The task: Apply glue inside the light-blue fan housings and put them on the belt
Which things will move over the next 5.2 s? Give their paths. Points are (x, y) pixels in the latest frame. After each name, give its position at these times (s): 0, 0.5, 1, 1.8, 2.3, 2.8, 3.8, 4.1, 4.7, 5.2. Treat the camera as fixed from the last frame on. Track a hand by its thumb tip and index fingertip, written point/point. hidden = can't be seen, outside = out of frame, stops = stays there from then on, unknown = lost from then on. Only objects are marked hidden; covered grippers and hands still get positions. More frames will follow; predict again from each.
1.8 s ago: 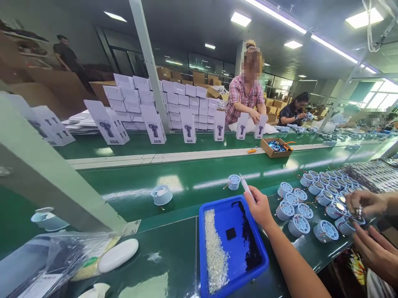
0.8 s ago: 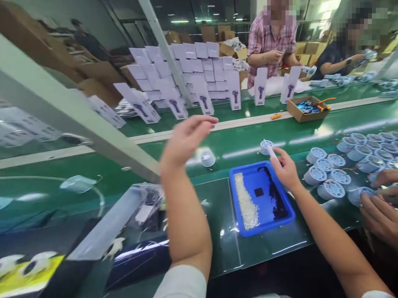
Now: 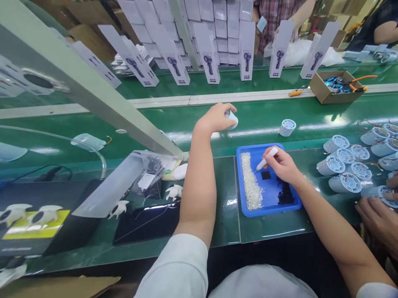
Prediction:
white glue pen: (267, 158) (270, 156) (285, 155) (285, 156) (284, 157) (284, 157) (288, 143) (293, 139) (294, 140) (283, 142)
light-blue fan housing: (231, 119) (233, 118) (234, 111) (202, 75) (201, 73) (215, 81) (266, 112) (275, 117) (280, 119) (284, 121)
left hand: (235, 124)/(236, 114) (238, 123)/(241, 112) (240, 119)/(243, 105) (198, 54)/(201, 65) (187, 62)/(198, 58) (205, 63)/(211, 63) (267, 100)/(263, 107) (276, 108)/(266, 112) (282, 111)/(271, 114) (278, 102)/(271, 118)
right hand: (263, 154)/(263, 159) (263, 152)/(267, 157) (278, 148)/(283, 157) (278, 149)/(285, 160) (277, 149)/(284, 160) (277, 149)/(283, 160) (287, 144)/(292, 141) (293, 140)/(294, 138) (293, 140)/(292, 138) (281, 146)/(272, 143)

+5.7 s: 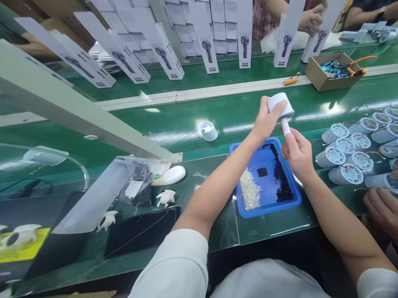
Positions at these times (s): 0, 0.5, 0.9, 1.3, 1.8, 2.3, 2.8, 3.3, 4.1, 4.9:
white glue pen: (286, 128) (271, 149) (265, 151) (266, 152) (265, 153) (286, 146) (287, 146) (284, 146) (283, 142) (293, 131)
light-blue fan housing: (281, 107) (245, 123) (312, 113) stops
light-blue fan housing: (208, 131) (208, 131) (208, 131) (214, 132) (218, 130) (222, 113) (219, 90) (212, 82) (244, 95) (271, 109)
left hand: (282, 99)/(276, 104) (255, 126)/(251, 116) (231, 125)/(223, 119) (232, 136)/(225, 123) (233, 135)/(229, 121) (240, 109)/(230, 105) (222, 71)/(216, 79) (212, 61)/(218, 65) (247, 86)/(249, 90) (268, 101)/(265, 108)
right hand: (285, 130)/(275, 132) (261, 147)/(268, 149) (257, 151)/(263, 153) (258, 150)/(263, 153) (258, 151)/(263, 153) (276, 140)/(285, 149) (278, 139)/(286, 149) (276, 140)/(284, 149) (277, 139)/(280, 139) (301, 129)/(291, 127)

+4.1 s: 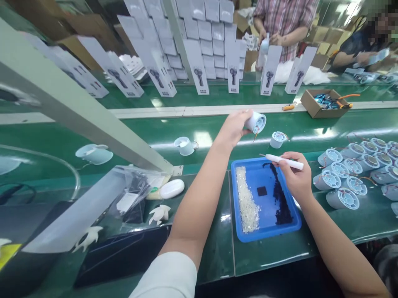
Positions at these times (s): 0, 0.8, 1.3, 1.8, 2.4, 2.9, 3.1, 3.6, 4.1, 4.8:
white glue pen: (284, 161) (293, 152) (292, 154) (277, 155) (278, 155) (273, 155) (274, 156) (268, 168) (265, 172) (270, 170)
light-blue fan housing: (256, 123) (276, 135) (276, 136) (277, 138) (280, 140) (270, 127) (256, 131) (255, 143) stops
light-blue fan housing: (184, 146) (184, 146) (184, 146) (184, 146) (184, 146) (184, 146) (184, 146) (184, 146) (225, 144) (224, 143)
left hand: (253, 109)/(254, 114) (270, 123)/(267, 129) (271, 123)/(267, 129) (275, 124)/(264, 134) (267, 126)/(263, 137) (267, 118)/(258, 123) (262, 134)/(249, 123) (245, 147)/(243, 120) (234, 140)/(236, 131) (237, 138)/(239, 129)
right hand: (278, 158)/(281, 158) (301, 151)/(290, 148) (299, 151)/(289, 148) (274, 159)/(268, 161) (280, 157)/(267, 159) (273, 161)/(266, 158) (272, 161)/(274, 159) (268, 164)/(266, 166) (263, 167)/(264, 170) (262, 165)/(268, 170)

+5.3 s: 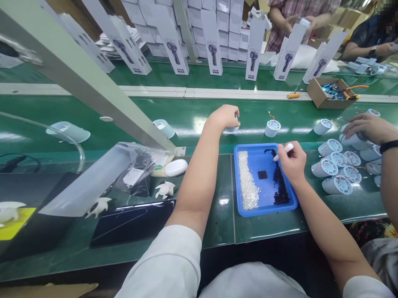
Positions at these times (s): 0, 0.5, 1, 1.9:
white glue pen: (284, 152) (281, 158) (293, 139) (292, 139)
light-blue fan housing: (233, 124) (253, 107) (280, 109) (295, 111)
left hand: (236, 128)/(239, 119) (250, 105)/(246, 99) (264, 103)/(261, 110) (274, 105)/(269, 115)
right hand: (279, 145)/(284, 154) (271, 152)/(277, 160) (296, 140)/(294, 137) (295, 140)/(290, 136)

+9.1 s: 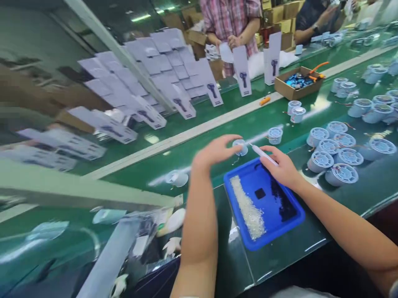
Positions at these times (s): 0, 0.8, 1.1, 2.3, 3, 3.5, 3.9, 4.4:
white glue pen: (264, 155) (255, 176) (258, 172) (261, 171) (259, 171) (270, 166) (270, 166) (267, 169)
light-blue fan housing: (240, 147) (224, 131) (217, 130) (207, 130) (208, 130) (207, 130) (193, 123) (202, 120)
right hand: (261, 159)/(259, 154) (248, 175)/(254, 176) (250, 171)/(257, 173) (252, 169)/(261, 172) (253, 170)/(261, 173) (260, 162)/(270, 169) (262, 161)/(270, 169) (259, 165)/(267, 171)

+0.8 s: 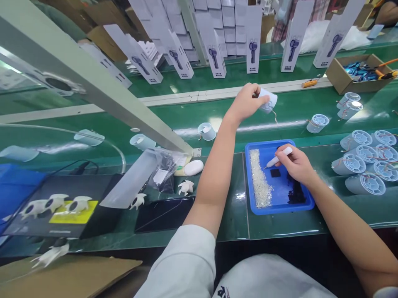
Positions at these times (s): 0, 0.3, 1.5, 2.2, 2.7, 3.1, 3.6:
white glue pen: (279, 156) (283, 154) (286, 154) (284, 154) (297, 153) (297, 152) (292, 154)
light-blue fan housing: (267, 100) (264, 95) (256, 91) (257, 92) (260, 90) (248, 76) (257, 77)
left hand: (266, 99)/(257, 98) (266, 92)/(254, 92) (260, 78)/(247, 82) (263, 78)/(249, 83) (262, 74)/(253, 82) (243, 61)/(246, 65) (252, 57)/(260, 65)
right hand: (274, 152)/(276, 157) (276, 149)/(280, 154) (279, 149)/(285, 156) (278, 151)/(284, 156) (288, 145)/(295, 155) (290, 145)/(295, 155) (285, 148)/(291, 156)

